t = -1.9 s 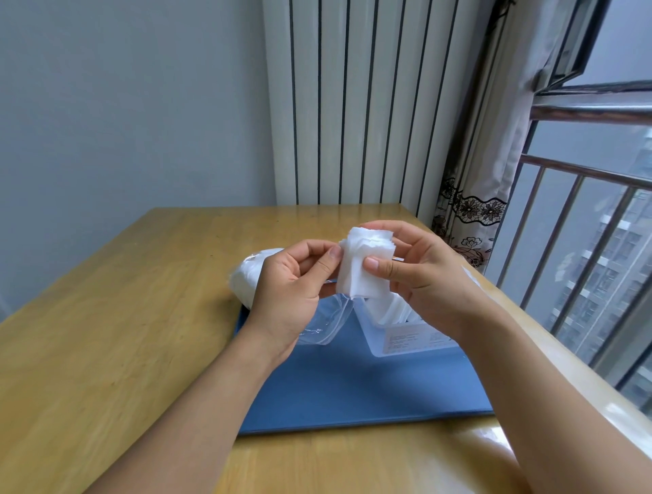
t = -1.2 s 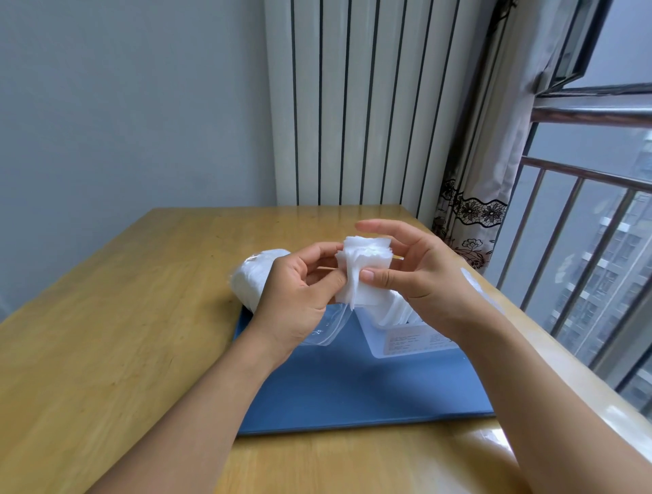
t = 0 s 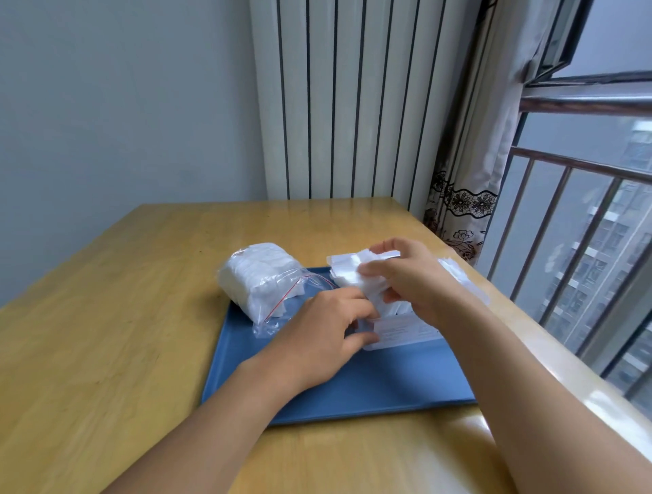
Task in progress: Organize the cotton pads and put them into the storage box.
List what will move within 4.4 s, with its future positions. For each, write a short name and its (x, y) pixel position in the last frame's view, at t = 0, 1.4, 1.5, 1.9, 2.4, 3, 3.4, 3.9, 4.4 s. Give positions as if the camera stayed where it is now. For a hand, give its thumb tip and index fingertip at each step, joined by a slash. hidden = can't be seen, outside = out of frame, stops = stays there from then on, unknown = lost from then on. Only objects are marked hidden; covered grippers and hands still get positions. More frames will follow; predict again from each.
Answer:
clear plastic zip bag: (270, 287) (270, 287) (270, 287) (270, 287) (276, 298) (277, 307) (276, 304) (271, 290) (271, 290)
translucent storage box: (407, 319) (414, 319) (412, 307) (403, 298) stops
stack of white cotton pads: hidden hidden hidden hidden hidden (287, 312) (289, 312) (341, 264) (343, 246)
left hand: (377, 334)/(375, 324) (393, 336)/(365, 319) (390, 335)/(363, 323) (250, 237)/(225, 230) (255, 269)/(260, 273) (256, 268)/(263, 276) (246, 266)/(255, 274) (270, 210)/(264, 211) (311, 242)/(324, 231)
right hand: (358, 269)/(368, 255) (371, 306)/(369, 321) (368, 307)/(364, 318) (308, 311)/(302, 324) (304, 312)/(287, 285) (292, 326)/(289, 304) (294, 329)/(301, 313) (361, 272)/(335, 249) (355, 256)/(335, 234)

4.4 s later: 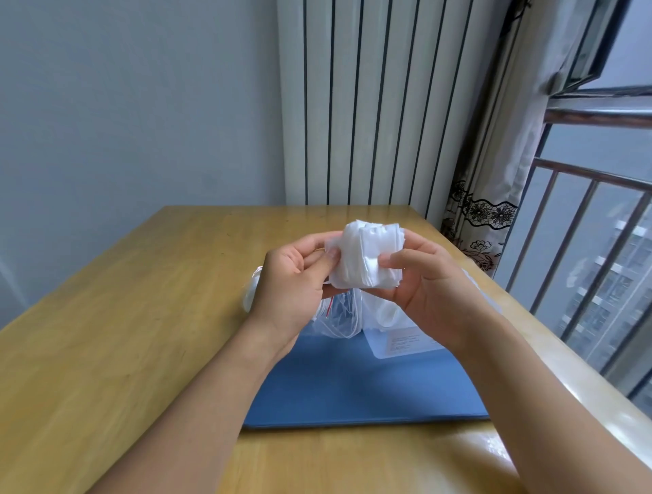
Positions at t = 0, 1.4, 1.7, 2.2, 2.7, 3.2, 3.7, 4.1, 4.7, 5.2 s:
clear plastic zip bag: (328, 311) (328, 311) (328, 311) (328, 311) (328, 311) (328, 311) (328, 311) (303, 312) (309, 314) (310, 313)
translucent storage box: (405, 331) (405, 331) (405, 331) (432, 309) (433, 312) (431, 314) (413, 316) stops
stack of white cotton pads: (366, 255) (357, 260) (370, 267) (469, 279) hidden hidden hidden hidden hidden hidden
left hand: (335, 249)/(347, 239) (373, 269)/(344, 217) (376, 289)/(349, 215) (414, 345)/(391, 319) (410, 352)/(393, 334) (404, 342)/(397, 327) (265, 241)/(247, 248) (294, 276)/(272, 295) (295, 271)/(284, 291) (288, 266)/(281, 286)
right hand: (378, 265)/(358, 242) (369, 265)/(363, 206) (356, 280)/(354, 244) (452, 268)/(488, 286) (440, 313)/(481, 300) (453, 318)/(463, 274) (378, 288)/(359, 287) (335, 314)/(312, 297) (311, 331)/(313, 304) (314, 336)/(320, 324)

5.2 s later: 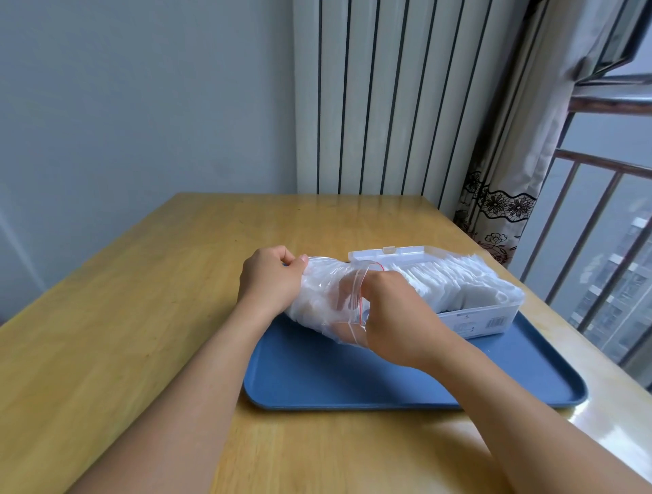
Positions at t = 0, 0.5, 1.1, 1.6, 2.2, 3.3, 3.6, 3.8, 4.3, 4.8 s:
clear plastic zip bag: (328, 298) (318, 283) (313, 275) (313, 275) (313, 275) (313, 275) (313, 275) (313, 275) (313, 286) (331, 291)
stack of white cotton pads: (334, 306) (382, 260) (376, 264) (378, 265) (380, 248) (457, 281) hidden hidden hidden hidden
left hand: (303, 253)/(295, 272) (280, 250)/(275, 269) (387, 237)/(381, 205) (387, 238)/(369, 196) (377, 250)/(364, 211) (429, 337)/(408, 321) (426, 336)/(404, 315) (425, 339)/(404, 317) (284, 255)/(271, 291) (319, 262)/(324, 281)
right hand: (330, 323)/(336, 311) (383, 259)/(380, 255) (390, 257)/(351, 227) (372, 233)/(348, 237) (378, 244)/(359, 253) (457, 303)/(462, 259) (434, 305)/(450, 251) (451, 307)/(461, 259) (358, 305)/(329, 296) (345, 296)/(329, 278)

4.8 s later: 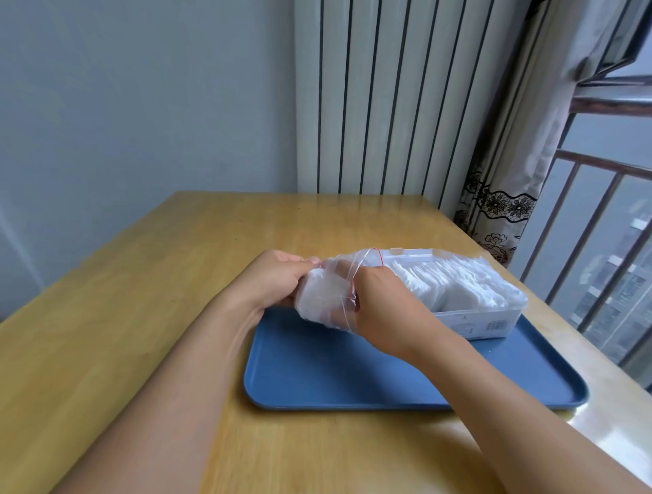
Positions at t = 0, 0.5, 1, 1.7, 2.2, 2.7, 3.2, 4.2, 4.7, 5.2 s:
clear plastic zip bag: (331, 290) (327, 285) (314, 284) stops
translucent storage box: (448, 298) (448, 298) (448, 298) (448, 298) (448, 298) (443, 305) (444, 307) (444, 306) (448, 307) (459, 308)
stack of white cotton pads: (326, 293) (334, 288) (398, 243) (388, 253) (397, 262) (444, 293) (447, 294) hidden hidden hidden
left hand: (320, 261)/(324, 280) (303, 253)/(307, 273) (301, 193)/(295, 206) (402, 266)/(375, 209) (405, 272)/(386, 253) (414, 322)/(407, 318) (418, 325)/(411, 324) (427, 335)/(415, 321) (427, 335)/(416, 320) (317, 226)/(298, 217)
right hand: (346, 295)/(329, 278) (333, 297)/(348, 298) (400, 260)/(380, 220) (394, 225)/(369, 219) (388, 264)/(391, 256) (442, 294)/(468, 292) (436, 313)/(463, 292) (460, 306)/(458, 298) (439, 302)/(432, 308) (403, 283)/(402, 288)

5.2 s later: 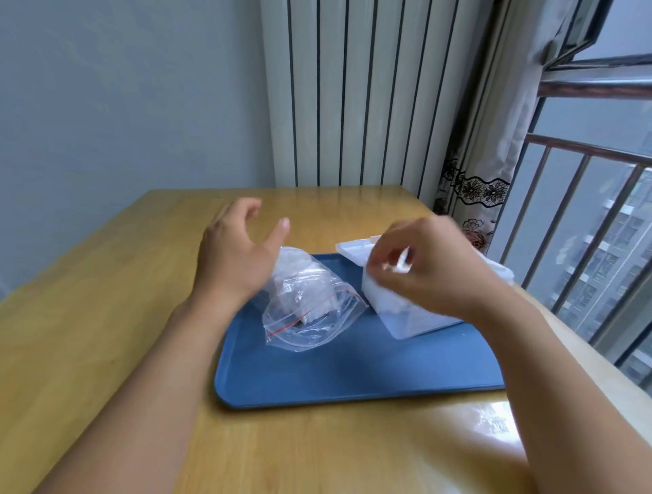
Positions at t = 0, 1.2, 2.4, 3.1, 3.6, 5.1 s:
clear plastic zip bag: (306, 299) (302, 283) (262, 268) stops
translucent storage box: (418, 306) (418, 306) (418, 306) (418, 306) (418, 306) (423, 292)
stack of white cotton pads: hidden (319, 292) (356, 263) (340, 265) (440, 244) hidden
left hand: (286, 219)/(267, 211) (264, 242)/(261, 260) (410, 281)/(365, 216) (390, 254)/(341, 226) (415, 304)/(400, 250) (415, 337)/(405, 303)
right hand: (374, 272)/(373, 277) (340, 303)/(315, 283) (358, 200)/(336, 237) (338, 224)/(305, 257) (431, 244)/(431, 251) (400, 290)/(422, 268)

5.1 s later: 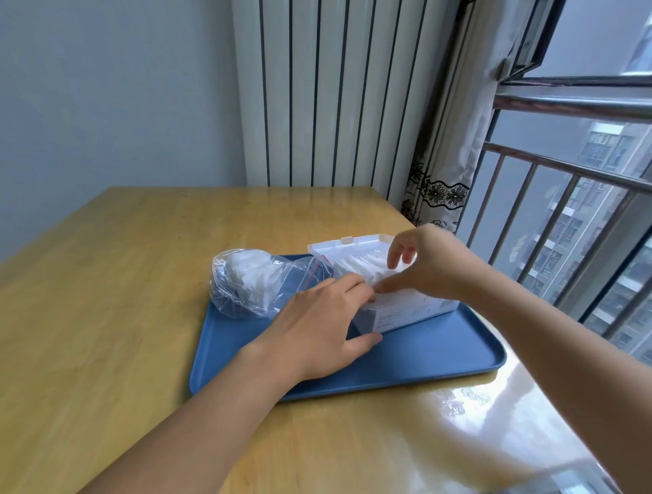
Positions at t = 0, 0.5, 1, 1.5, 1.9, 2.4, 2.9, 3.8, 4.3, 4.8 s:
clear plastic zip bag: (263, 283) (263, 284) (276, 286) (263, 273) (225, 263) stops
stack of white cotton pads: (253, 278) (255, 277) (285, 286) (291, 274) (311, 220) (281, 230) (300, 250) (326, 258) (311, 258) (321, 263)
left hand: (385, 333)/(376, 302) (233, 240)/(235, 271) (255, 258)/(265, 274) (213, 248)/(232, 257) (247, 198)/(237, 177) (290, 216)/(279, 195) (290, 218)/(320, 224) (298, 203)/(352, 229) (320, 223)/(344, 239) (317, 221)/(349, 241)
right hand: (371, 289)/(391, 268) (305, 297)/(282, 288) (285, 309)/(279, 268) (294, 288)/(288, 262) (305, 248)/(301, 207) (308, 218)/(287, 207) (264, 263)/(289, 208) (318, 289)/(303, 219) (327, 273)/(316, 225) (338, 274)/(336, 241)

